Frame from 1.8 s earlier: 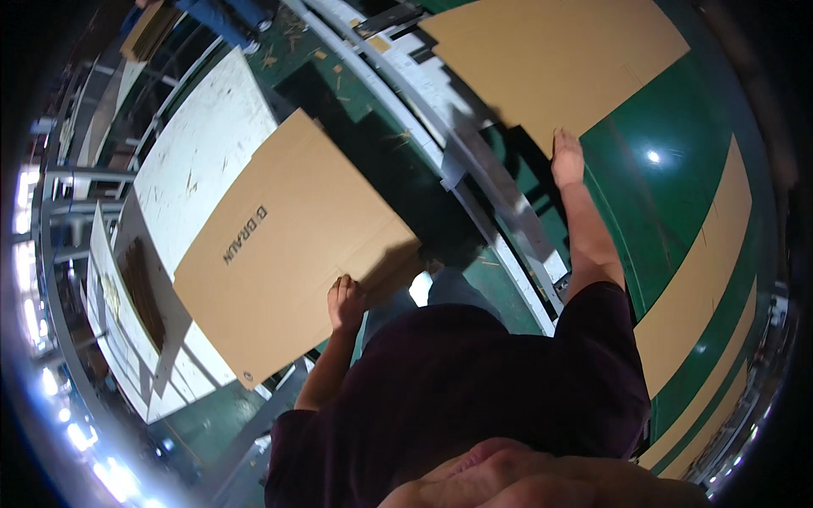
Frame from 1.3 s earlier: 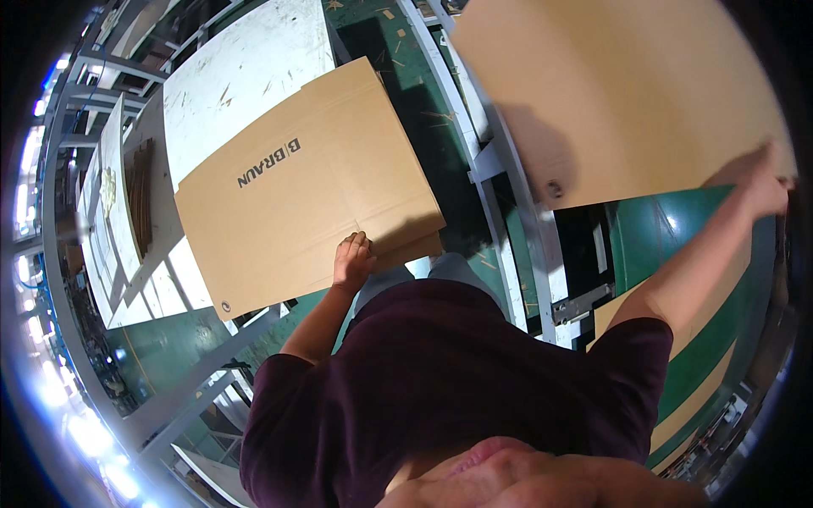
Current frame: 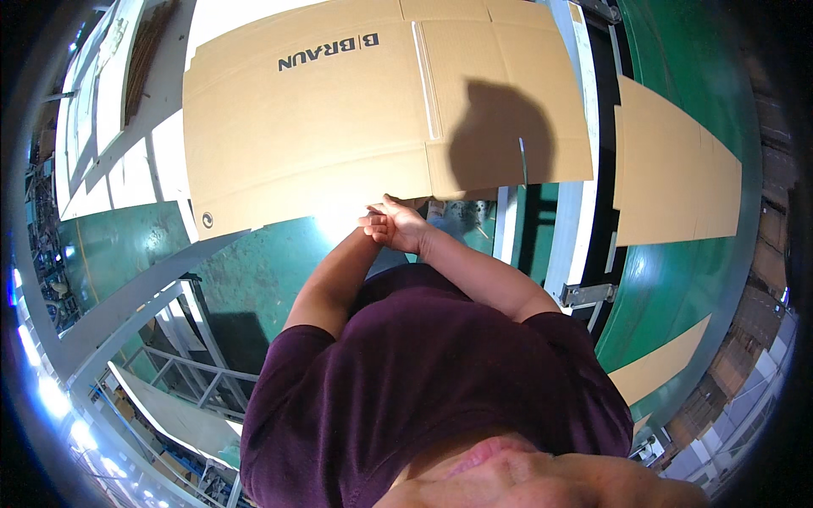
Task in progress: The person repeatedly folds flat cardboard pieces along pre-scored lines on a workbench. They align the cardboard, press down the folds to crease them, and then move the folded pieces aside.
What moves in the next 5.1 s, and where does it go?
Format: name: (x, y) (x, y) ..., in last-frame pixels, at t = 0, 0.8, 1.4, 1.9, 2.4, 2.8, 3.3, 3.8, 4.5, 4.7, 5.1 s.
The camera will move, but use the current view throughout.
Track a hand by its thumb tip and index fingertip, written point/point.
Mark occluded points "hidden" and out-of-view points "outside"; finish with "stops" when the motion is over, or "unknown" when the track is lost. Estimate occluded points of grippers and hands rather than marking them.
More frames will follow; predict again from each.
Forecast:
brown B|BRAUN cardboard sheet: (381, 108) (406, 91) (359, 73) (344, 79) (346, 86) (348, 83) (343, 96) (347, 57) (404, 81) (392, 88) (391, 92)
brown B|BRAUN cardboard sheet: (661, 366) (661, 366) (661, 366) (661, 366) (661, 366) (661, 366) (661, 366) (661, 366) (696, 160) (741, 172) (734, 141)
left hand: (410, 207)/(413, 202) (420, 190)/(422, 174) (427, 191)/(430, 172) (210, 141)/(203, 150) (168, 132)/(174, 145) (170, 126)/(171, 152) (179, 121)/(178, 141) (392, 203)/(399, 169) (396, 193)/(397, 174) (387, 192)/(388, 174) (398, 198)/(402, 173)
right hand: (386, 194)/(361, 208) (559, 106)/(574, 99) (437, 124)/(439, 111) (458, 78)/(485, 54) (465, 80)/(481, 73) (464, 79)/(483, 77) (459, 84)/(479, 81) (452, 80)/(489, 75) (623, 215)/(634, 205) (640, 179)/(648, 173) (765, 235)/(765, 242)

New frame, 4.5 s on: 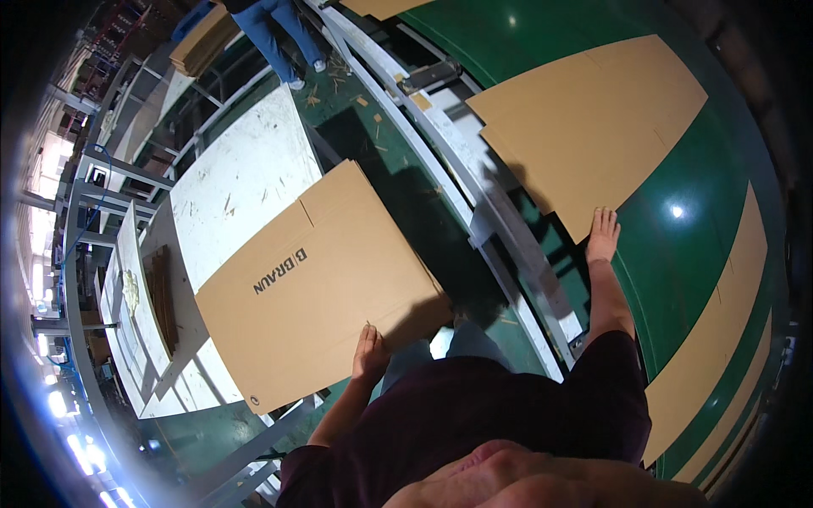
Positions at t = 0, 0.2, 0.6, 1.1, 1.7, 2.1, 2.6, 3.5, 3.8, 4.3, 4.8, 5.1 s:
brown B|BRAUN cardboard sheet: (318, 286) (318, 286) (317, 292) (308, 300) hidden hidden hidden hidden hidden hidden hidden hidden
brown B|BRAUN cardboard sheet: (591, 127) (584, 101) (571, 79) (474, 87) (324, 285) (331, 293) (342, 287) (312, 305) (314, 304) (319, 299) (330, 289) (326, 294)
brown B|BRAUN cardboard sheet: hidden hidden hidden hidden hidden (599, 168) (599, 168) (599, 168) (599, 168) (599, 168) (607, 135) (640, 148)
left hand: (385, 347)/(379, 332) (383, 347)/(376, 334) (392, 349)/(381, 331) (391, 344)/(382, 329) (402, 334)/(396, 324) (381, 401)/(382, 396) (405, 345)/(405, 331) (405, 348)/(400, 344) (409, 350)/(402, 344) (398, 349)/(394, 337) (396, 348)/(390, 341) (399, 351)/(392, 346)
right hand: (594, 226)/(596, 209) (572, 191)/(574, 178) (702, 106)/(711, 109) (511, 140)/(506, 139) (383, 336)/(375, 328) (363, 352)/(367, 367) (480, 228)/(487, 211) (378, 308)/(374, 280) (385, 311)/(379, 284) (504, 263)/(510, 240) (591, 214)/(594, 193) (765, 184)/(765, 183)

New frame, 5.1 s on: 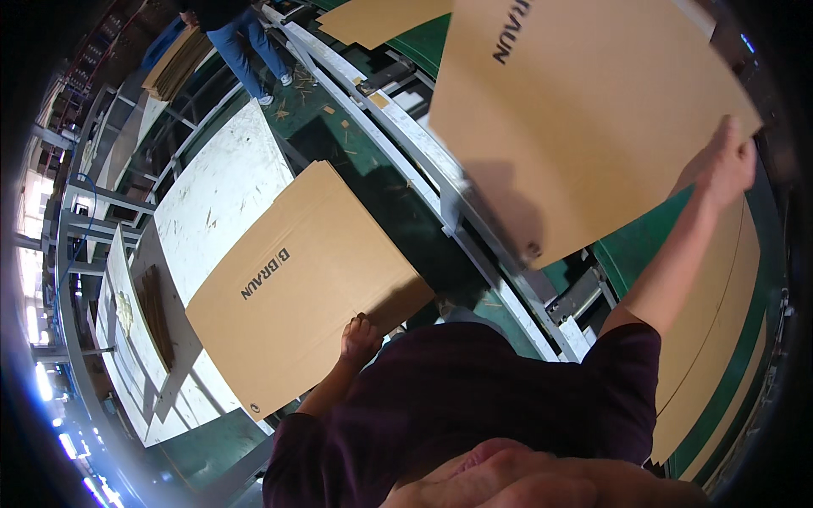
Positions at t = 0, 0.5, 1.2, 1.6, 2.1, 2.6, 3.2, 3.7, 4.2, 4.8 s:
brown B|BRAUN cardboard sheet: (584, 114) (515, 149) (333, 278) (313, 292) (332, 279) (302, 291) (310, 290) (311, 285) (317, 285) (306, 285)
left hand: (380, 338)/(373, 332) (378, 336)/(375, 326) (391, 366)/(389, 354) (386, 387)/(384, 374) (389, 338)/(386, 326) (386, 337)/(373, 316) (205, 348)/(214, 349) (205, 357)/(216, 376) (288, 330)/(272, 321) (373, 332)/(361, 314)
right hand: (716, 123)/(718, 124) (533, 199)/(531, 195) (324, 361)/(321, 364) (335, 359)/(334, 362) (461, 204)/(462, 189) (375, 267)/(371, 253) (379, 213)/(382, 201) (361, 209)/(367, 202) (359, 212)/(385, 188) (423, 247)/(432, 217)

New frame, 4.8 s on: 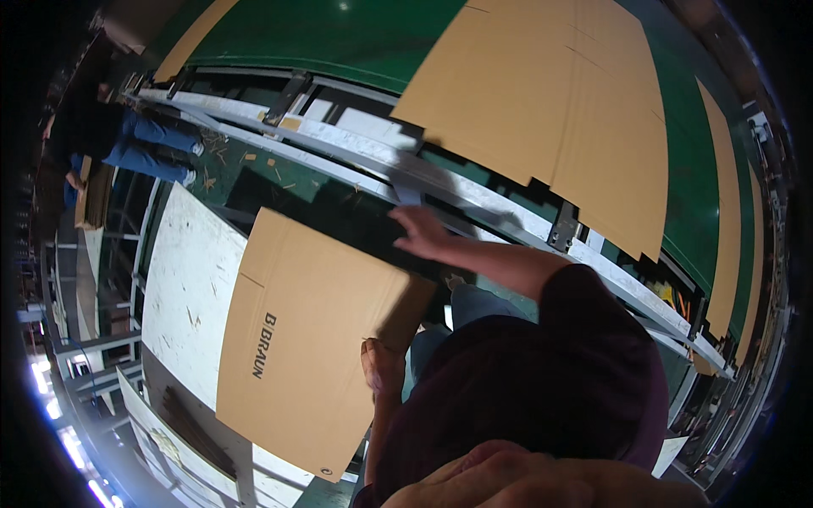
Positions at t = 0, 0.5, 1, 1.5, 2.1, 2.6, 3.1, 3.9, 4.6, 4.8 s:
brown B|BRAUN cardboard sheet: (591, 127) (533, 85) (495, 42) (470, 20) (320, 95) (304, 363) (325, 345) (308, 373) (290, 377) (299, 361)
left hand: (398, 349)/(377, 339) (390, 358)/(374, 350) (387, 353)/(373, 344) (397, 352)/(378, 344) (405, 357)/(381, 344) (409, 347)/(393, 338) (427, 401)/(424, 397) (413, 347)/(399, 338) (419, 338)/(396, 328) (418, 339)/(396, 329)
right hand: (402, 244)/(395, 211) (580, 172)/(578, 150) (534, 152)/(523, 130) outside (366, 143)/(358, 138) (383, 357)/(374, 354) (396, 399)/(399, 399) (388, 229)/(374, 217) (368, 263)/(358, 246) (458, 203)/(458, 185)

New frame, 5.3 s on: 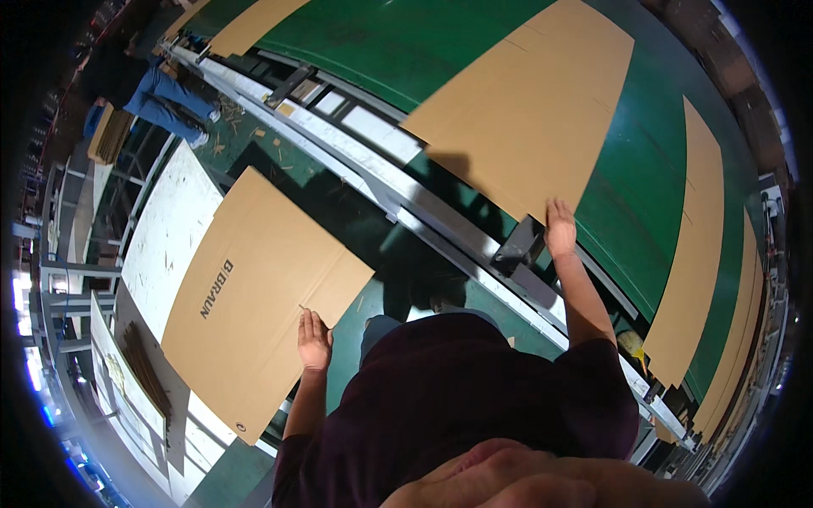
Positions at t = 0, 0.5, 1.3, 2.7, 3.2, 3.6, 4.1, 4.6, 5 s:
brown B|BRAUN cardboard sheet: (258, 302) (257, 301) (249, 316) hidden hidden hidden hidden hidden hidden
brown B|BRAUN cardboard sheet: (531, 108) (575, 123) (402, 153) (261, 288) (233, 311) (245, 308) (243, 305) (240, 299) (244, 296)
left hand: (331, 331)/(314, 312) (328, 324)/(314, 306) (340, 321)/(323, 305) (344, 318)/(341, 306) (343, 326)/(338, 318) (308, 336)/(287, 323) (187, 390)/(198, 394) (187, 384)/(201, 398) (196, 376)/(197, 387)
right hand: (557, 222)/(553, 202) (725, 114)/(749, 117) (473, 196)/(470, 185) (392, 165)/(398, 141) (308, 290)/(301, 276) (303, 235)/(300, 206) (299, 217)/(301, 204) (287, 217)/(298, 203) (284, 220)/(302, 193)

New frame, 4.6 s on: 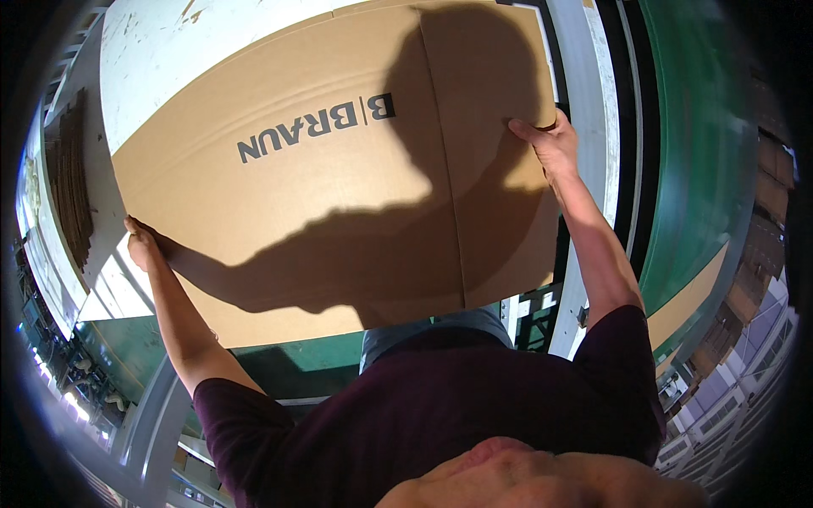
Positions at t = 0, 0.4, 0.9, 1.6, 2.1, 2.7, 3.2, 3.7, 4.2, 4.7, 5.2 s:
brown B|BRAUN cardboard sheet: (349, 175) (356, 174) (358, 183) (381, 185) (377, 188) (350, 189) (169, 284) hidden hidden hidden hidden
brown B|BRAUN cardboard sheet: (689, 298) (689, 298) (689, 298) (711, 220) (758, 271) (678, 71) (514, 199) (424, 204) (401, 196) (354, 187) (352, 165)
left hand: (129, 216)/(142, 234) (149, 214)/(144, 227) (451, 287)/(452, 263) (419, 273)/(429, 256) (421, 272)/(431, 261) (424, 285)/(424, 258) (434, 272)/(428, 250) (425, 331)/(434, 316) (446, 285)/(452, 268) (461, 280)/(464, 262) (152, 223)/(146, 230)
right hand: (514, 122)/(525, 110) (503, 116)/(532, 98) (485, 116)/(531, 89) (634, 236)/(643, 224) (782, 322)/(779, 319) (658, 104)/(654, 99) (462, 288)/(455, 263) (507, 264)/(510, 248) (609, 205)/(616, 188) (464, 193)/(466, 186) (524, 107)/(527, 87)

